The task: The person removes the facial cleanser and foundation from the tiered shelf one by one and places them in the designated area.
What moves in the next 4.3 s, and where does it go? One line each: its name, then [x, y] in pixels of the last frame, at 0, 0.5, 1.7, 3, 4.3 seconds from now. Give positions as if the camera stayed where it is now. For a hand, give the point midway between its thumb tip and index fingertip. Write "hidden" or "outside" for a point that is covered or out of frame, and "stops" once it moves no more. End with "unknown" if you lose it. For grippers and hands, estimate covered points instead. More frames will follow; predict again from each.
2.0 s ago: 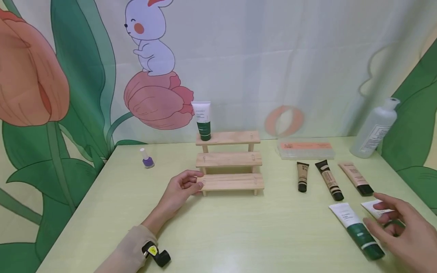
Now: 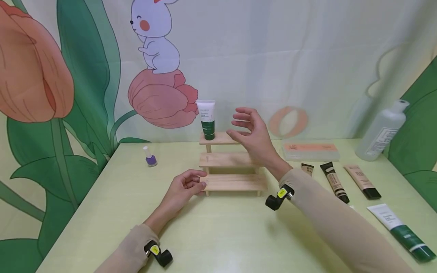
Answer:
white and green facial cleanser tube: [208, 120] [207, 120] [239, 117] [328, 149] [318, 212]
right hand: [231, 122] [212, 119] [239, 116] [321, 143] [308, 192]

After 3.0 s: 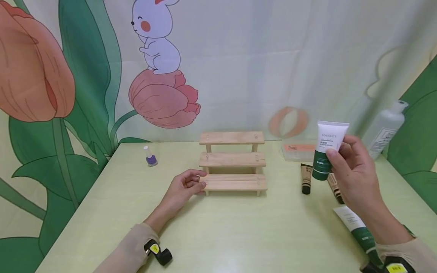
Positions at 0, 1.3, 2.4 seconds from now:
white and green facial cleanser tube: [327, 149] [317, 212] hidden
right hand: [320, 144] [307, 192] unknown

